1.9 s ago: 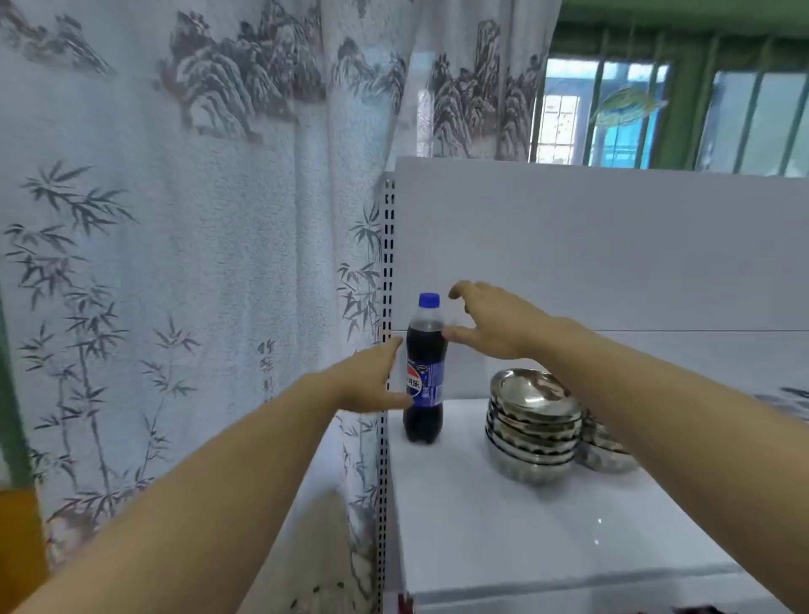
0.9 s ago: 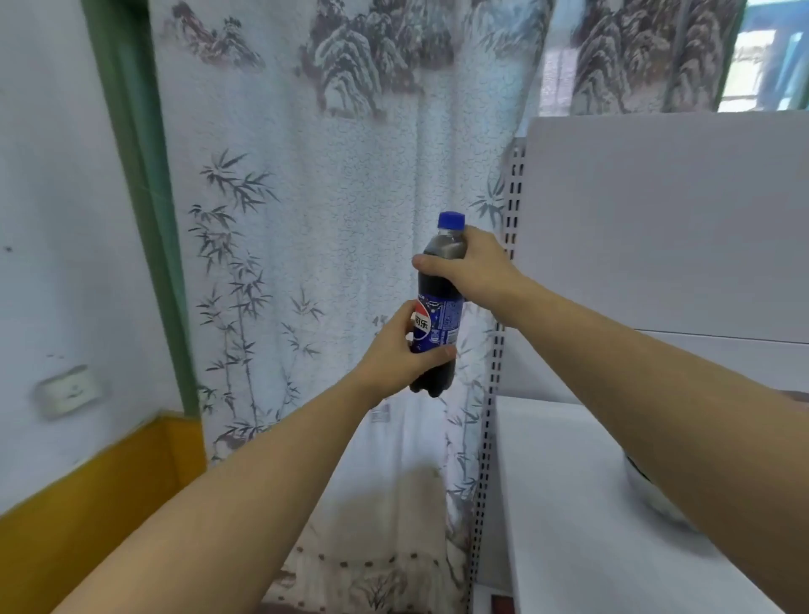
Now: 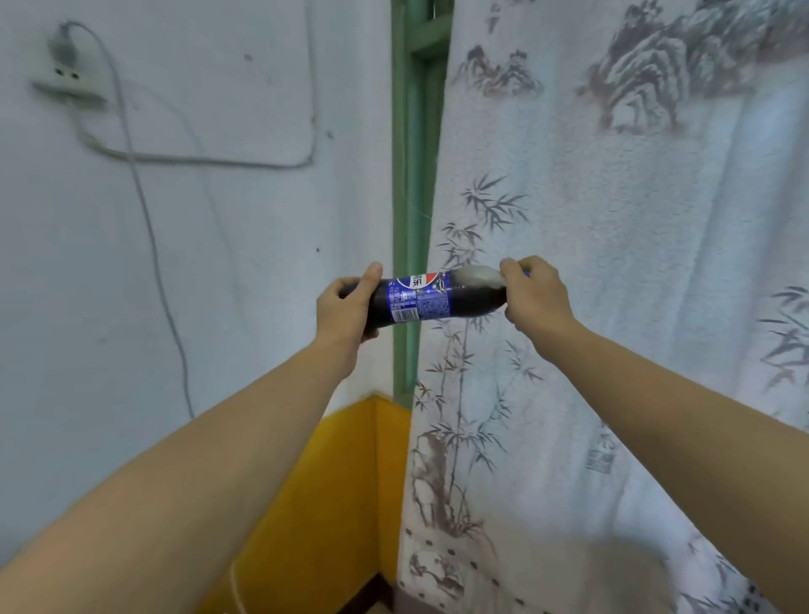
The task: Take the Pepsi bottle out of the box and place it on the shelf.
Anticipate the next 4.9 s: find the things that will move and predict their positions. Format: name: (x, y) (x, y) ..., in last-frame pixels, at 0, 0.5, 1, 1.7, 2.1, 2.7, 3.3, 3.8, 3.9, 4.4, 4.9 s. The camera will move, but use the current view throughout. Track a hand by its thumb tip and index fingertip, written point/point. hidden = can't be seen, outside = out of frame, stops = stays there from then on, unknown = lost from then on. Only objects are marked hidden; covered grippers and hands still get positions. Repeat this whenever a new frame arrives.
Pepsi bottle with blue cap: (430, 295) (227, 287) outside hidden hidden hidden hidden hidden hidden hidden hidden
left hand: (374, 265)/(369, 287) (159, 247)/(162, 270) outside unknown
right hand: (504, 260)/(504, 279) (311, 264)/(307, 278) (37, 267)/(42, 294) outside unknown

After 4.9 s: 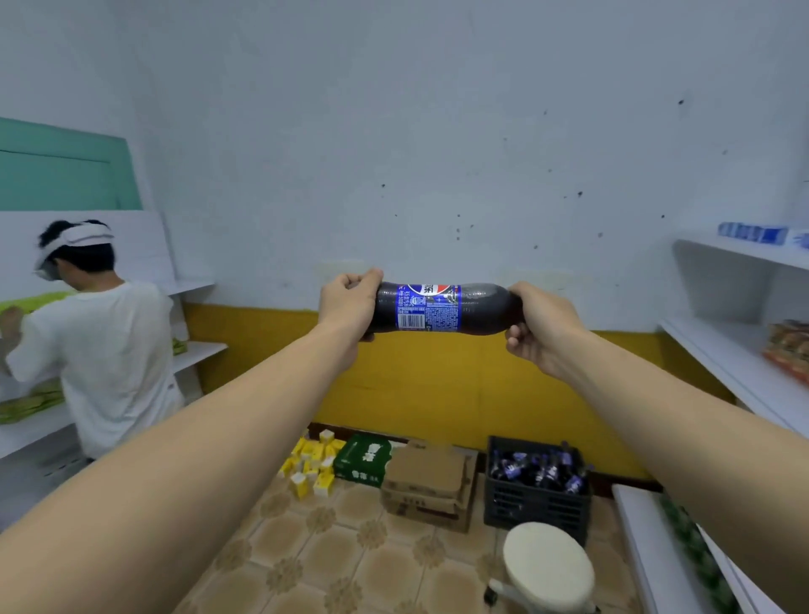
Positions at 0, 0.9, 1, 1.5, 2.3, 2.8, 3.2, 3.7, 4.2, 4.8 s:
Pepsi bottle with blue cap: (439, 308) (545, 262) (556, 263) (592, 249) (597, 240) (613, 244) (593, 250) (568, 291) (577, 369) (673, 424)
left hand: (377, 271)/(374, 285) (527, 252)/(525, 259) (536, 253)/(534, 259) (568, 240)/(565, 245) (594, 234)/(592, 240) (603, 240)/(601, 244) (578, 247)/(576, 251) (552, 287)/(551, 291) (565, 359)/(565, 364) (684, 417)/(683, 416)
right hand: (509, 301)/(512, 304) (599, 261)/(598, 268) (607, 261)/(606, 269) (623, 252)/(622, 255) (637, 245)/(635, 248) (646, 250)/(646, 252) (619, 259)/(618, 260) (593, 299)/(593, 301) (609, 370)/(607, 374) (736, 458)/(730, 458)

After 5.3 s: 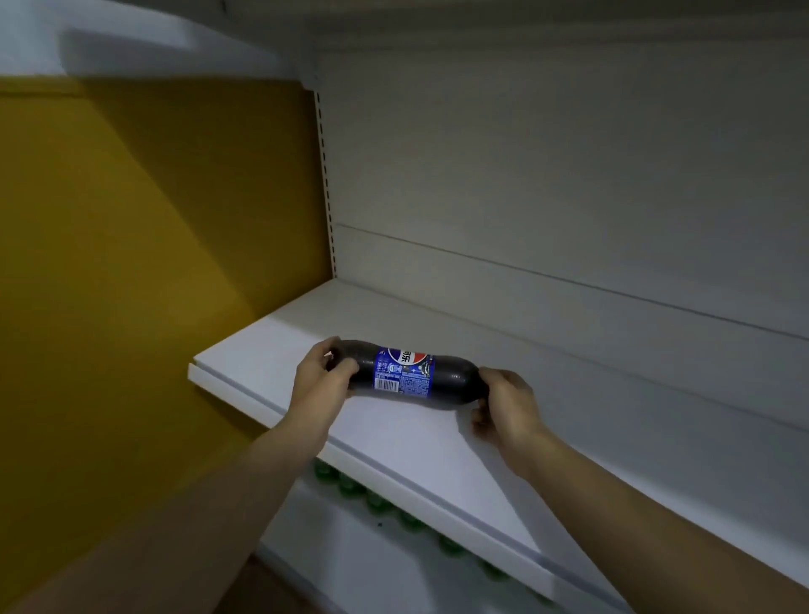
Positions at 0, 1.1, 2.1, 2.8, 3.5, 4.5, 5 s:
Pepsi bottle with blue cap: (411, 372) (417, 310) stops
left hand: (352, 365)/(345, 342) (351, 354)/(338, 341) outside outside outside outside outside
right hand: (478, 374)/(473, 377) (488, 377)/(496, 367) (238, 486)/(226, 481) outside outside outside outside

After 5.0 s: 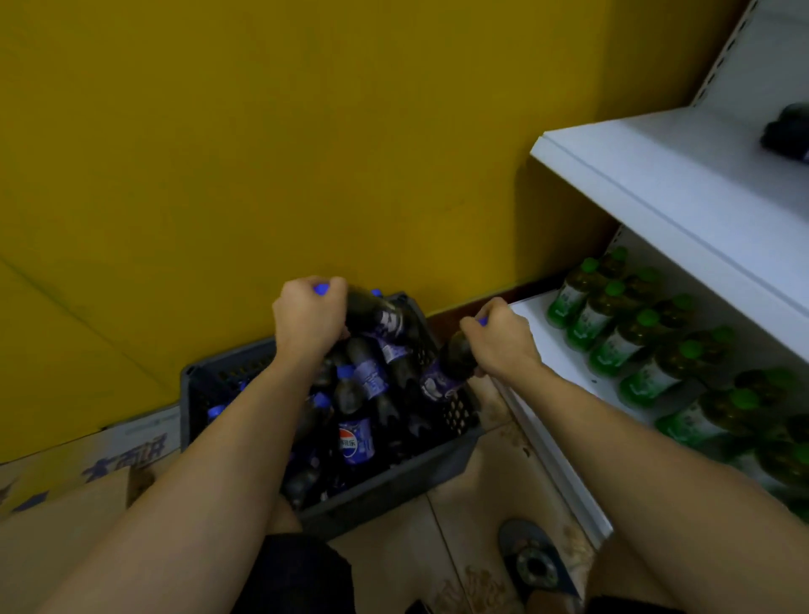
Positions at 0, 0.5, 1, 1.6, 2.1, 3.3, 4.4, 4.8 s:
Pepsi bottle with blue cap: (374, 317) (520, 128) (720, 150) (762, 177) stops
Pepsi bottle with blue cap: (447, 368) (591, 189) outside outside outside stops
Pepsi bottle with blue cap: hidden hidden hidden hidden hidden (312, 454) (361, 230) (739, 67)
Pepsi bottle with blue cap: (354, 430) (354, 430) (354, 430) (354, 430) (354, 430) (352, 425) (472, 202) outside
left hand: (335, 282)/(343, 301) (464, 164)/(485, 170) (675, 166)/(677, 167) (711, 150)/(688, 146) (416, 208)/(433, 208) (325, 403)/(326, 388) (322, 227)/(333, 239) (624, 108)/(630, 119)
right hand: (467, 313)/(480, 321) (722, 164)/(701, 174) outside outside (499, 241)/(499, 211) (339, 386)/(346, 378) (550, 207)/(528, 223) outside

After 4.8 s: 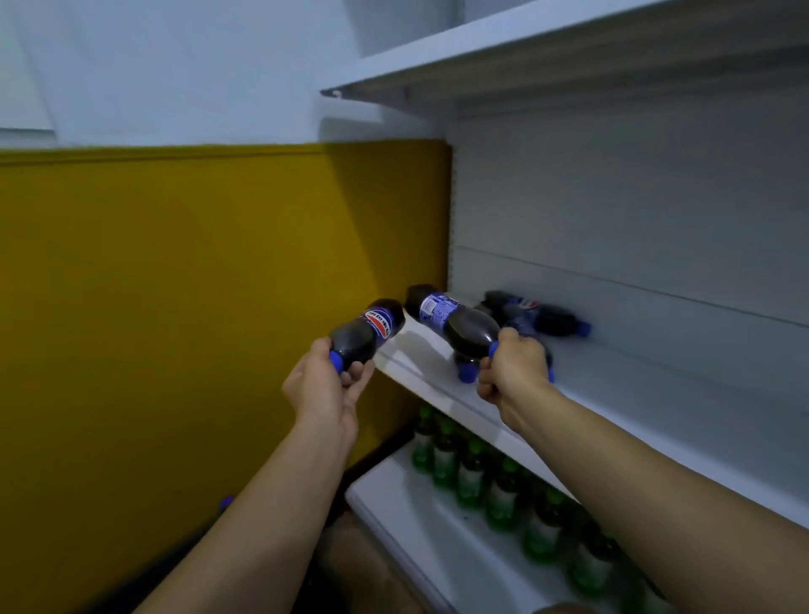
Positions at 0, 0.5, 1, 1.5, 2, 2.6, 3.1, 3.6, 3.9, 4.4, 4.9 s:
Pepsi bottle with blue cap: (367, 333) (560, 324) (591, 360) (580, 352) stops
Pepsi bottle with blue cap: (451, 322) (636, 352) (668, 375) (661, 379) stops
Pepsi bottle with blue cap: (254, 556) (254, 556) (254, 556) (254, 556) (254, 556) (235, 551) (110, 602) (93, 606) (112, 590) (250, 461) (511, 380)
Pepsi bottle with blue cap: (226, 609) (226, 609) (226, 609) (226, 609) (226, 609) (226, 609) (219, 613) (235, 599) (221, 572) (336, 422) (647, 396)
left hand: (342, 343)/(348, 348) (535, 328)/(533, 320) (569, 353)/(557, 346) (314, 376)/(332, 379) (61, 572)/(84, 561) (139, 550)/(151, 547) (100, 541)/(105, 557) (79, 545)/(100, 553) (95, 523)/(136, 541) (250, 415)/(289, 418) (522, 339)/(534, 354)
right hand: (511, 341)/(494, 349) (704, 379)/(672, 382) (698, 387)/(708, 369) (398, 417)/(403, 371) (206, 564)/(210, 524) (213, 597)/(242, 536) (179, 577)/(186, 561) outside/(242, 596) (197, 552)/(193, 580) (322, 417)/(330, 419) (623, 389)/(623, 388)

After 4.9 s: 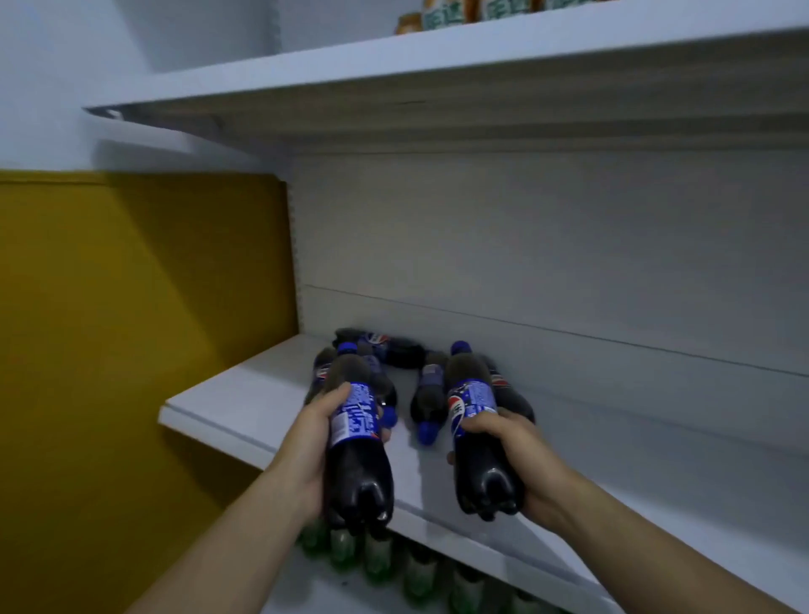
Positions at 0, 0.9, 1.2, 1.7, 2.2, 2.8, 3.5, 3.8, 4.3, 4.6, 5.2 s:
Pepsi bottle with blue cap: (355, 437) (465, 400) (460, 408) (460, 408) hidden hidden hidden hidden hidden hidden hidden
Pepsi bottle with blue cap: (478, 428) (541, 407) (542, 406) (532, 426) hidden hidden hidden hidden hidden hidden hidden
left hand: (361, 390)/(377, 402) (472, 378)/(457, 356) (441, 364)/(440, 347) (239, 390)/(254, 375) outside outside outside outside outside outside outside
right hand: (459, 424)/(460, 420) (527, 404)/(543, 389) (529, 386)/(526, 367) (309, 437)/(310, 389) outside outside outside outside outside outside outside

